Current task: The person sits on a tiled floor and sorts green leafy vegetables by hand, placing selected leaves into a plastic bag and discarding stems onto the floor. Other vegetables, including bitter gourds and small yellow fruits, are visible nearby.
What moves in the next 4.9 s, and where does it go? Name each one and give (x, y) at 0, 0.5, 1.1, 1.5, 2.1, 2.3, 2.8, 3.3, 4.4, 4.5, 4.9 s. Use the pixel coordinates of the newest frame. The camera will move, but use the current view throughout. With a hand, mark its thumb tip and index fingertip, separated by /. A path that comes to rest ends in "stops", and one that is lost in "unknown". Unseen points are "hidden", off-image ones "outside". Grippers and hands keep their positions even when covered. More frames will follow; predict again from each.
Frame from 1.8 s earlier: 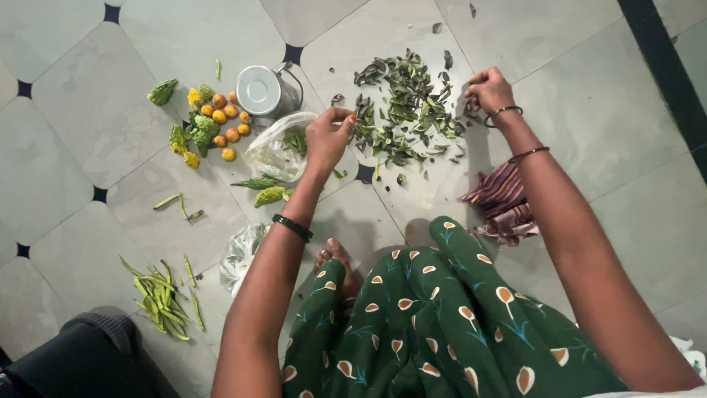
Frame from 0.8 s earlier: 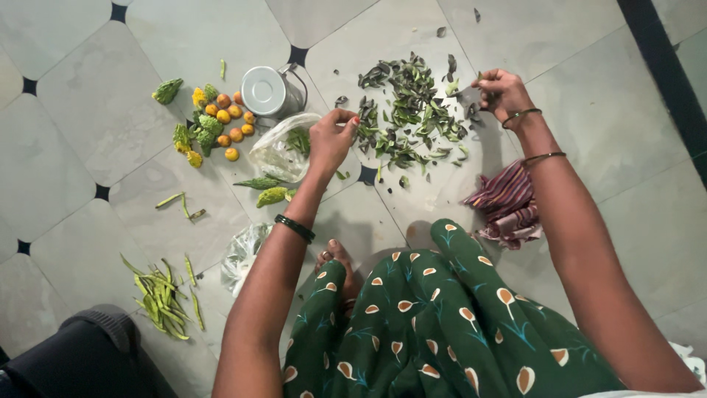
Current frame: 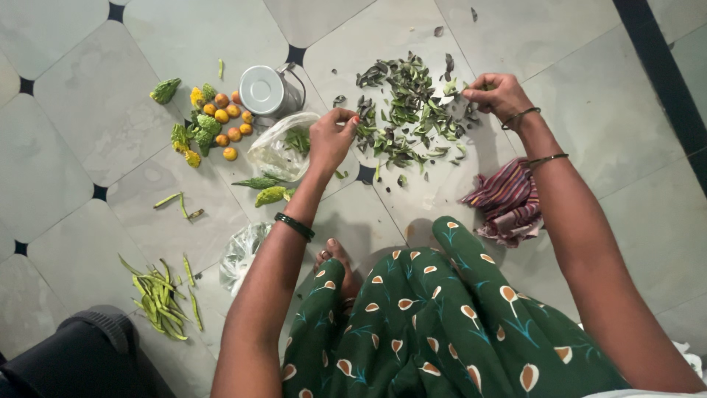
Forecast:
clear plastic bag with leaves: (283, 148) (283, 148) (283, 148) (283, 148) (283, 148) (283, 148) (283, 148) (283, 148) (311, 147) (313, 145) (346, 126)
small green leafy sprig: (362, 125) (402, 130) (398, 128) (399, 129) (407, 129) (404, 133) (408, 124) hidden hidden hidden hidden
left hand: (356, 118)/(353, 117) (398, 128)/(393, 124) (391, 130)/(391, 126) (392, 130)/(393, 125) (396, 132)/(397, 126) (395, 135)/(396, 131) (404, 125)/(398, 120) (360, 94)/(351, 91) (291, 126)/(289, 118) (295, 125)/(294, 117) (329, 115)/(335, 92)
right hand: (464, 94)/(469, 96) (408, 135)/(416, 133) (436, 109)/(422, 106) (440, 104)/(420, 104) (419, 128)/(418, 130) (430, 121)/(430, 123) (417, 119)/(418, 125) (464, 64)/(455, 59) (475, 68)/(477, 74) (486, 69)/(484, 75) (436, 69)/(433, 83)

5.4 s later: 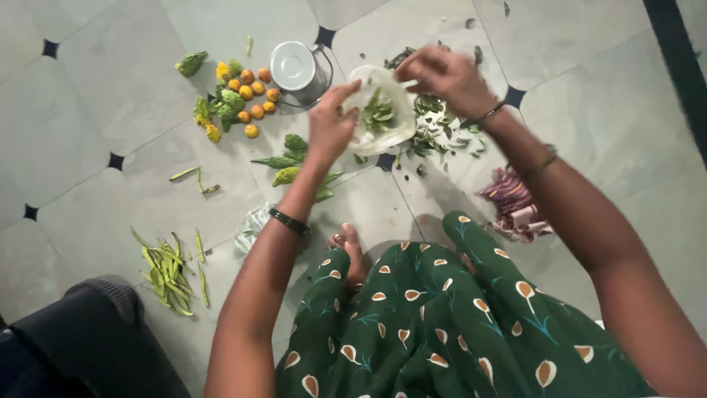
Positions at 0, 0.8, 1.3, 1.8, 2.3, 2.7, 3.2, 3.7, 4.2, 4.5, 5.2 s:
clear plastic bag with leaves: (380, 112) (326, 131) (337, 132) (337, 131) (341, 133) (339, 133) (341, 134) (341, 134) (344, 132) (345, 134) (358, 144)
left hand: (355, 111)/(358, 83) (307, 114)/(299, 103) (316, 106)/(301, 80) (313, 112)/(300, 83) (315, 118)/(301, 83) (320, 120)/(302, 86) (320, 121)/(303, 86) (321, 121)/(303, 86) (325, 120)/(308, 84) (327, 118)/(306, 84) (342, 133)/(348, 111)
right hand: (413, 70)/(406, 71) (485, 119)/(480, 116) (496, 111)/(493, 105) (480, 113)/(481, 111) (509, 78)/(509, 81) (456, 98)/(464, 96) (498, 78)/(501, 84) (506, 60)/(485, 74) (454, 97)/(463, 95) (476, 89)/(482, 91) (462, 82)/(456, 79)

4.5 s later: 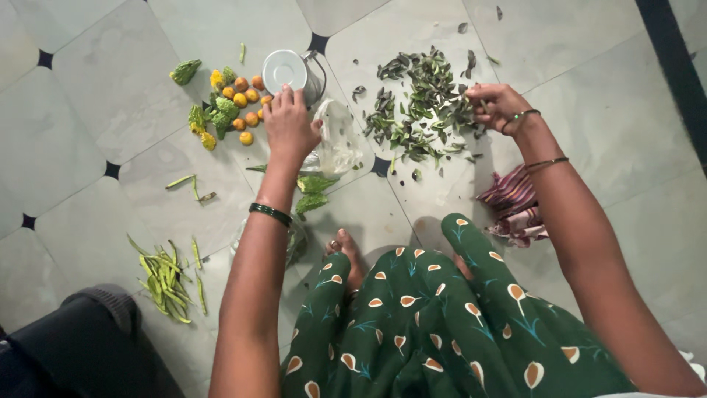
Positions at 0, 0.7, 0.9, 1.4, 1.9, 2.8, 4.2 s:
clear plastic bag with leaves: (337, 140) (351, 149) (375, 140) (338, 134) (322, 134) (326, 136) (354, 133)
left hand: (319, 123)/(297, 90) (335, 138)/(340, 116) (353, 134)/(362, 104) (313, 130)/(317, 94) (297, 130)/(298, 99) (300, 134)/(303, 101) (335, 127)/(340, 94)
right hand: (469, 91)/(475, 93) (453, 85)/(448, 82) (405, 113)/(397, 109) (442, 100)/(435, 97) (479, 92)/(485, 85) (477, 87)/(481, 88) (368, 124)/(356, 116)

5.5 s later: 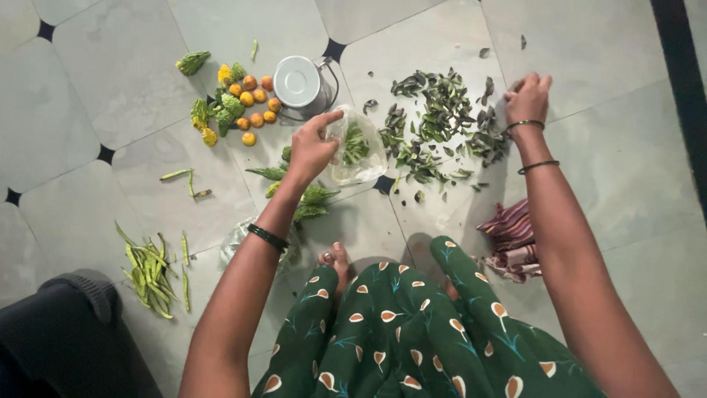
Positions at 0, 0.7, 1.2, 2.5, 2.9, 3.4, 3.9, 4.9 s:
clear plastic bag with leaves: (357, 147) (349, 150) (353, 151) (363, 146) (361, 145) (381, 150) (371, 148) (368, 150)
pile of dark green leaves: (441, 123) (426, 128) (443, 125) stops
left hand: (333, 142)/(340, 110) (328, 144)/(337, 112) (329, 143)/(337, 113) (338, 137)/(349, 107) (339, 136)/(348, 105) (362, 141)/(374, 111) (353, 140)/(360, 109) (347, 141)/(357, 111)
right hand: (513, 92)/(521, 88) (458, 131)/(458, 117) (499, 133)/(501, 127) (470, 116)/(470, 108) (494, 110)/(496, 107) (413, 127)/(413, 125) (489, 106)/(489, 102) (513, 117)/(515, 114)

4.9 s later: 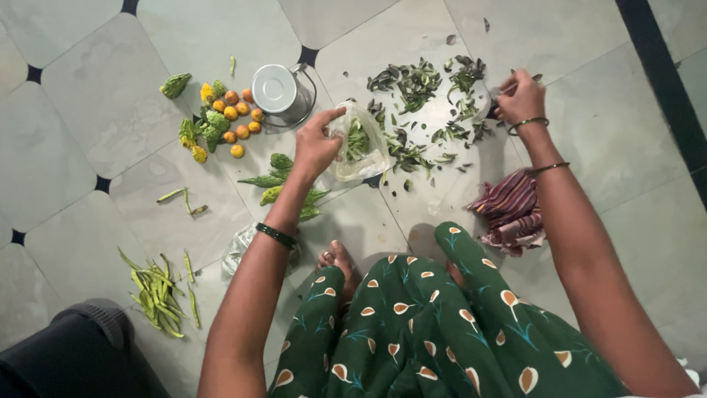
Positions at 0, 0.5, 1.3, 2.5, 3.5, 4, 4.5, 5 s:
clear plastic bag with leaves: (359, 145) (361, 142) (362, 146) (373, 147) (360, 145) (359, 143) (365, 147) (365, 148)
left hand: (338, 138)/(344, 107) (338, 138)/(345, 107) (338, 140)/(346, 110) (357, 140)/(362, 107) (339, 141)/(342, 108) (340, 140)/(343, 109) (344, 140)/(350, 109) (345, 140)/(351, 110)
right hand: (500, 97)/(502, 93) (488, 93)/(487, 86) (485, 91)/(482, 95) (381, 144)/(379, 134) (483, 80)/(482, 72) (469, 90)/(474, 87) (470, 95)/(466, 97) (472, 97)/(465, 108)

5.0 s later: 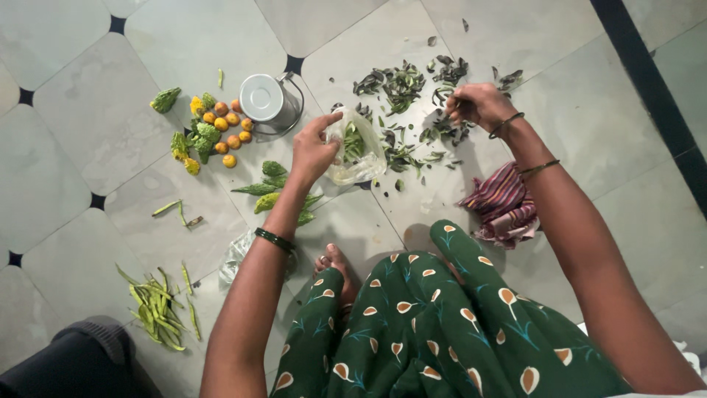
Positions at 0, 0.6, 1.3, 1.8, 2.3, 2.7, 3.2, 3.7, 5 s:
clear plastic bag with leaves: (357, 147) (359, 149) (367, 150) (354, 150) (352, 150) (350, 144) (353, 143) (353, 143) (343, 143)
left hand: (337, 141)/(341, 110) (340, 142)/(346, 114) (346, 142)/(351, 112) (333, 144)/(336, 114) (330, 143)/(334, 112) (328, 140)/(332, 110) (330, 139)/(333, 108) (331, 139)/(334, 108) (319, 143)/(317, 112)
right hand: (460, 91)/(454, 102) (434, 112)/(432, 117) (378, 131)/(372, 124) (460, 117)/(464, 113) (483, 82)/(485, 85) (454, 82)/(456, 79) (475, 68)/(478, 67) (466, 81)/(462, 74) (391, 90)/(387, 88)

